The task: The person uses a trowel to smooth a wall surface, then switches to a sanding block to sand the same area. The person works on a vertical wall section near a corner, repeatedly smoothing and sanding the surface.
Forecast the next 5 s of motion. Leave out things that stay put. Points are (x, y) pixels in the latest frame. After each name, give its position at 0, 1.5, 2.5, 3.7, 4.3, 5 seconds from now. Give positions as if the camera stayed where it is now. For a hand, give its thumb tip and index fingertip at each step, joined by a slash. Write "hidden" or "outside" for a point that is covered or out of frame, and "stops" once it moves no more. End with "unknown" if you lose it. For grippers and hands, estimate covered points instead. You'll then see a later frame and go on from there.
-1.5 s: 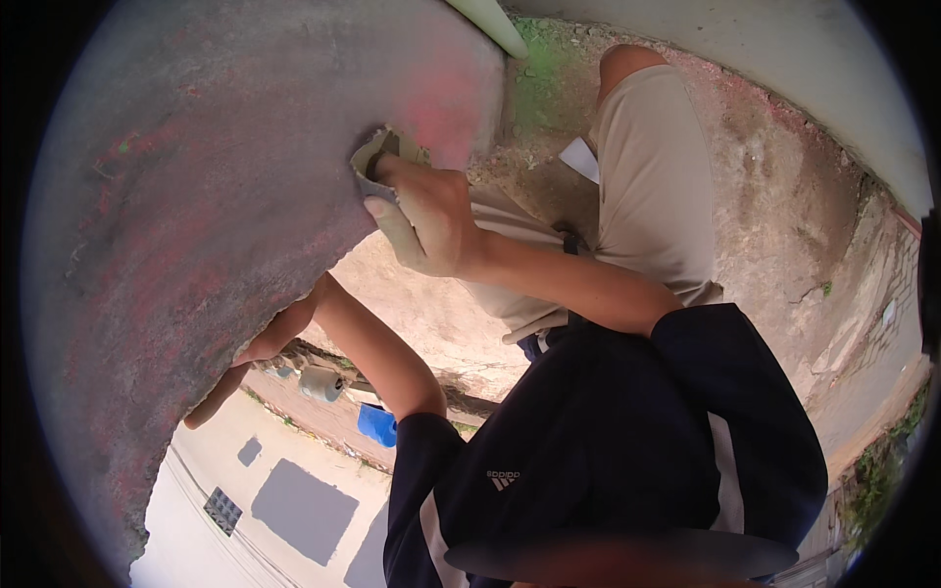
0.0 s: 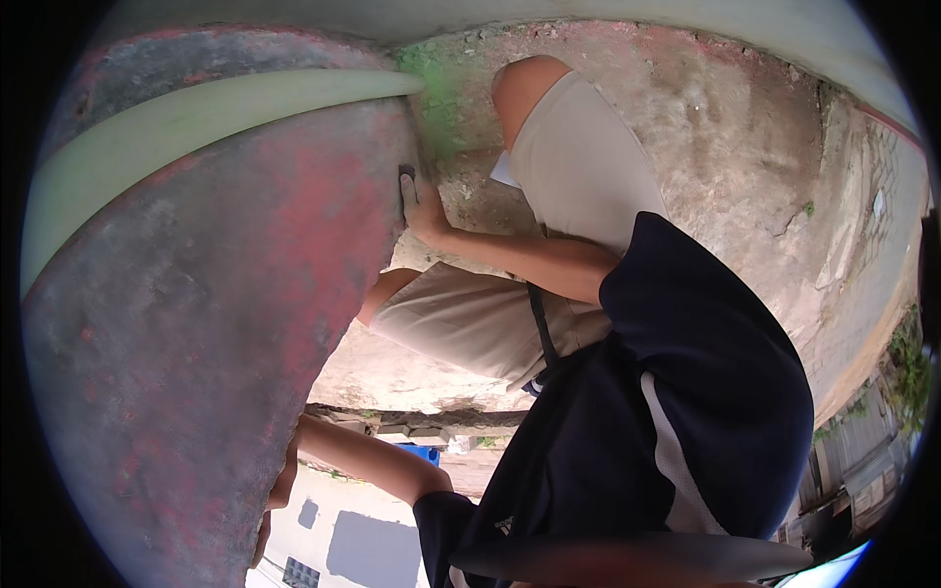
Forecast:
folded sandpaper sheet: (406, 188) (292, 217) (150, 401) (337, 115) (242, 146) (305, 120)
left hand: (245, 497)/(212, 527) (259, 492)/(234, 546) (263, 486)/(235, 549) (282, 457)/(240, 510) (287, 460)/(251, 512) (285, 462)/(249, 526)
right hand: (402, 173)/(401, 180) (294, 253)/(314, 247) (186, 466)/(213, 441) (338, 136)/(332, 118) (268, 172)/(234, 151) (310, 140)/(345, 133)

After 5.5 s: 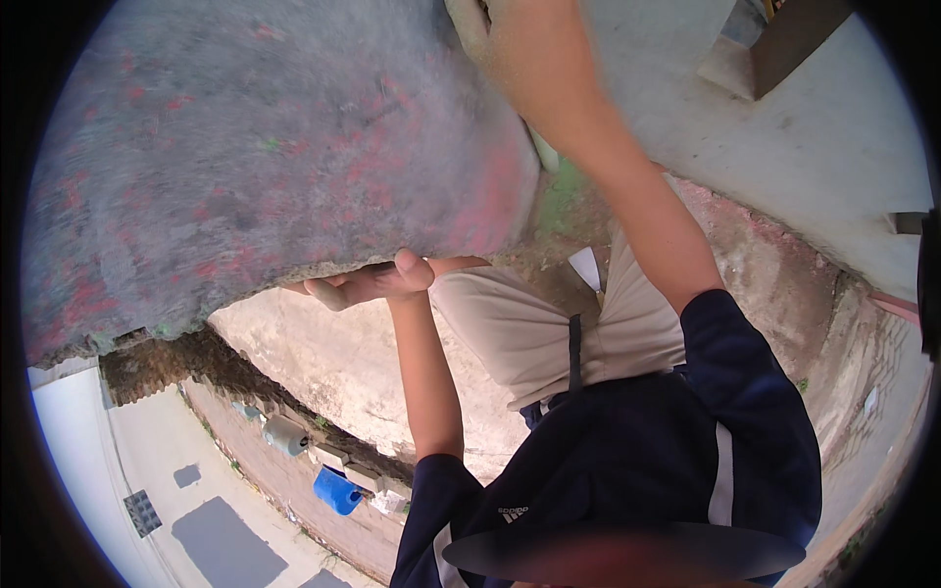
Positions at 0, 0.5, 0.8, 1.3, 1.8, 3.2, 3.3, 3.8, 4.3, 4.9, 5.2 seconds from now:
folded sandpaper sheet: (518, 120) (520, 117) (521, 108) (522, 92) (522, 65) outside outside outside (465, 14) (444, 35) (447, 36)
left hand: (405, 256)/(286, 279) (415, 255)/(302, 285) (417, 254)/(307, 288) (418, 249)/(316, 277) (421, 247)/(316, 273) (419, 246)/(324, 273) (420, 247)/(324, 274) (416, 242)/(325, 269) (498, 136)/(505, 64) (471, 135)/(468, 61) (479, 125)/(475, 58)
right hand: outside/(469, 0) (517, 128)/(530, 137) outside (519, 106)/(534, 105) (519, 82)/(537, 101) (456, 19)/outside (481, 38)/(479, 16) outside (478, 90)/(473, 45) (589, 211)/(596, 195) (580, 251)/(584, 242)

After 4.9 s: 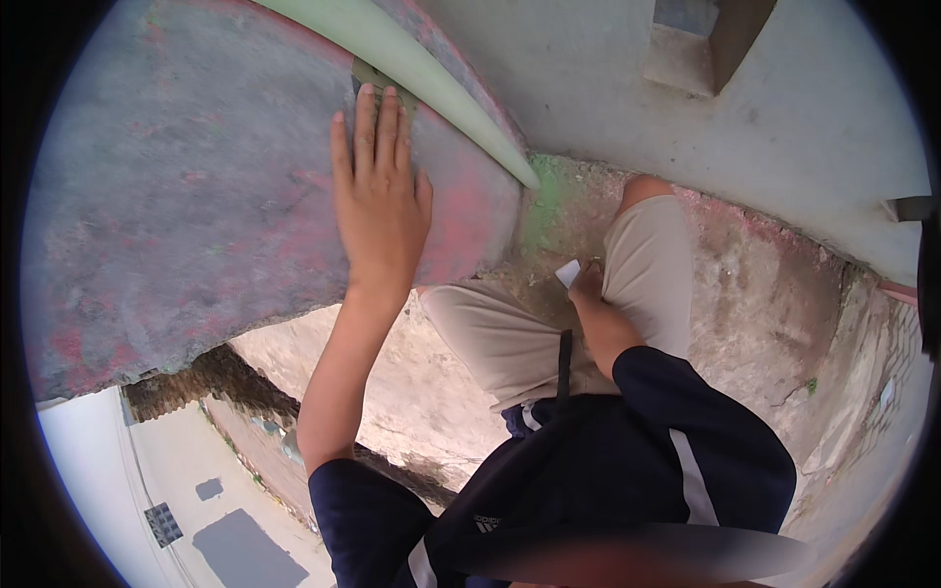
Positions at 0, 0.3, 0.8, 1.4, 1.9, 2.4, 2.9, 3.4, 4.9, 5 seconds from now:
folded sandpaper sheet: (379, 85) (380, 87) (382, 89) (376, 77) (383, 78) (406, 92) (335, 68) (438, 129) (405, 141) (436, 160)
metal putty knife: (570, 273) (566, 270) (496, 140) (413, 114) (424, 110) (446, 123) (383, 89) (471, 144) (555, 243) (554, 240)
left hand: (417, 170)/(402, 106) (420, 161)/(408, 102) (421, 183)/(403, 129) (388, 121)/(362, 110) (382, 103)/(376, 109) (412, 118)/(405, 124) (343, 81)/(339, 106) (425, 143)/(422, 155) (407, 179)/(398, 189) (455, 207)/(443, 215)
right hand: (570, 219)/(577, 203) (568, 258)/(573, 249) (511, 214)/(498, 175) (437, 181)/(428, 134) (437, 184)/(431, 131) (456, 185)/(451, 140) (401, 172)/(393, 122) (479, 194)/(475, 160) (538, 254)/(546, 232) (540, 261)/(552, 232)

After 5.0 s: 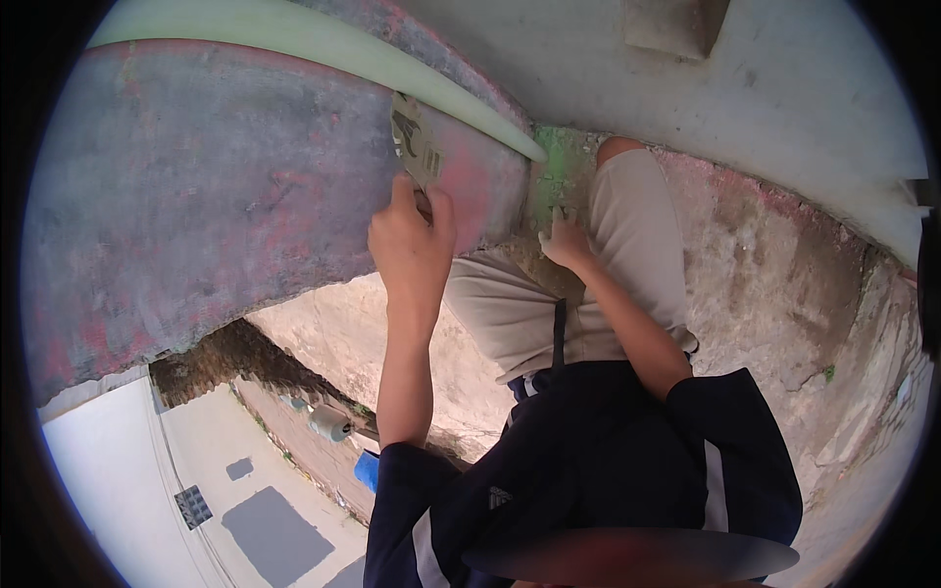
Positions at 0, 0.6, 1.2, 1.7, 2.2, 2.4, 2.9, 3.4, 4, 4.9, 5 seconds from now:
folded sandpaper sheet: (415, 144) (528, 193) outside (385, 5) (527, 121) (531, 120) (421, 45) (473, 61) hidden hidden hidden
metal putty knife: (560, 213) hidden hidden hidden (570, 232) stops
left hand: (435, 187)/(426, 195) (516, 227)/(509, 216) (334, 240)/(309, 241) (331, 241)/(316, 244) (331, 252)/(321, 254) (334, 253)/(314, 256) (336, 248)/(324, 250) (344, 223)/(331, 225) (362, 227)/(351, 219) (376, 221)/(370, 208) (378, 221)/(373, 208)
right hand: (544, 234)/(557, 205) (529, 193)/(526, 174) outside (382, 15)/(385, 10) (526, 123)/(530, 126) (528, 118)/(536, 127) (424, 57)/(420, 50) (469, 76)/(466, 77) unknown

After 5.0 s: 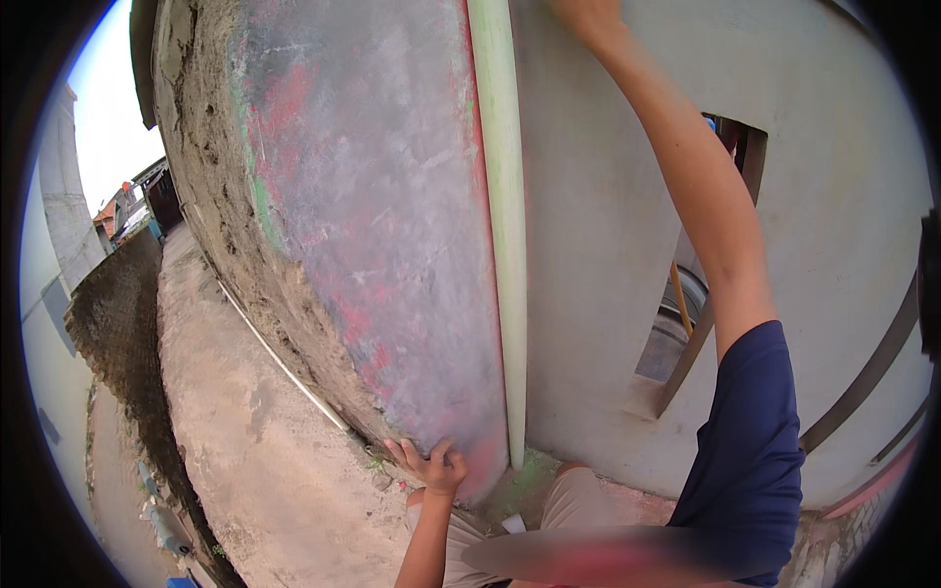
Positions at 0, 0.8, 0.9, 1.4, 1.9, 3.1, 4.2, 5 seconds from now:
folded sandpaper sheet: hidden (558, 218) (555, 234) (553, 150) hidden (551, 403) (567, 432) (567, 432)
left hand: (442, 451)/(445, 442) (441, 452)/(438, 447) (441, 445)/(427, 443) (444, 449)/(429, 448) (444, 454)/(429, 453) (438, 447)/(411, 440) (437, 440)/(407, 432) (416, 444)/(383, 437)
right hand: outside (583, 239)/(548, 220) (588, 251)/(550, 234) (569, 192)/(542, 165) (602, 54)/(588, 16) (570, 410)/(550, 393) (578, 407)/(560, 394) (562, 490)/(575, 489)

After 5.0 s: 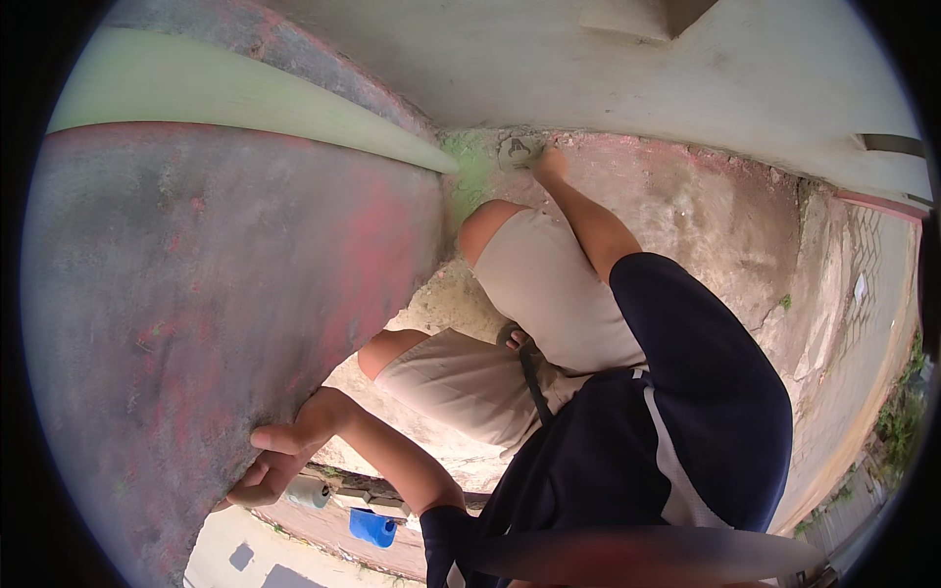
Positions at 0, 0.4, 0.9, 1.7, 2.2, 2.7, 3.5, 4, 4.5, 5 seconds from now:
folded sandpaper sheet: (516, 148) (531, 128) (766, 125) (654, 200) (450, 156) (539, 97) (392, 16) outside hidden (380, 42)
left hand: (251, 422)/(217, 479) (254, 428)/(221, 469) (267, 431)/(238, 454) (586, 177)/(605, 150) (444, 125)/(443, 126) (513, 111)/(524, 107) (494, 58)/(437, 69) outside (466, 94)/(440, 104) (455, 72)/(397, 76)
right hand: (526, 161)/(542, 152) (492, 119)/(495, 123) (757, 117)/(756, 121) (616, 172)/(628, 165) unknown

